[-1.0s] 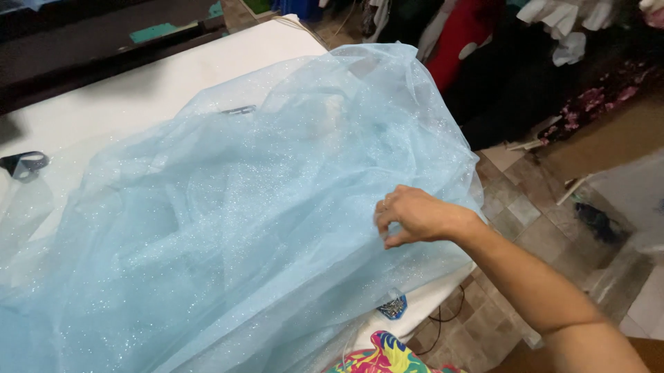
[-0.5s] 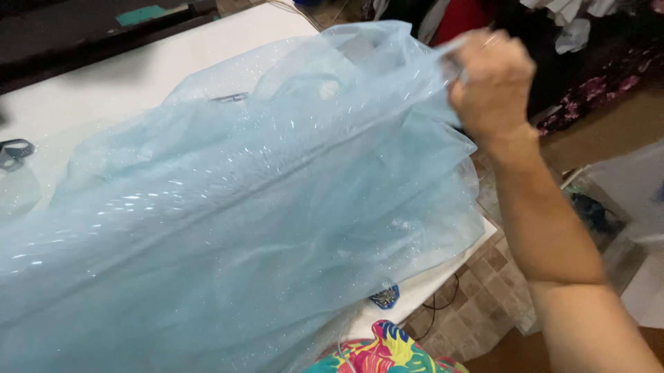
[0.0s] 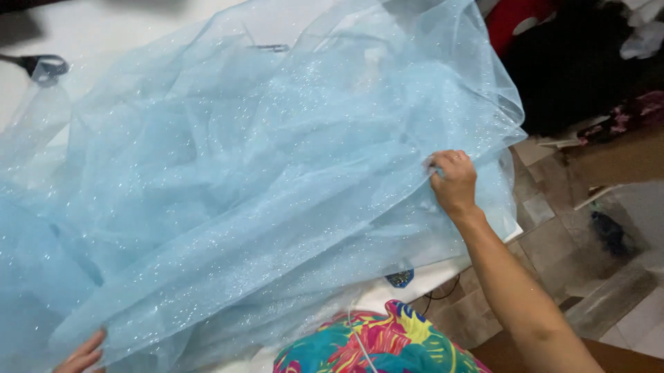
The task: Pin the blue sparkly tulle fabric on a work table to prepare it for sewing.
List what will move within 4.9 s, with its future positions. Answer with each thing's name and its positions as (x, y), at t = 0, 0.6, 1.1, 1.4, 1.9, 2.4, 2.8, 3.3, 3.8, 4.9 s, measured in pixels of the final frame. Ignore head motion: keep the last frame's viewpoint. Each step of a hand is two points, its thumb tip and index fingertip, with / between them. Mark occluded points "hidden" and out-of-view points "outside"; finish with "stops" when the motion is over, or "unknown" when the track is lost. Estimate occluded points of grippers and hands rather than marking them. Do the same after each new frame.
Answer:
blue sparkly tulle fabric: (259, 176) (249, 197) (244, 210) (243, 196) (253, 185) (248, 188) (246, 190) stops
right hand: (439, 170)/(428, 165) (408, 232)/(410, 222) (382, 230)/(384, 225) (379, 229)/(384, 224) (314, 284)/(306, 277) (297, 264)/(293, 260) (316, 252)/(316, 251) (317, 253)/(321, 249) (317, 256)/(324, 249) (319, 255)/(324, 262)

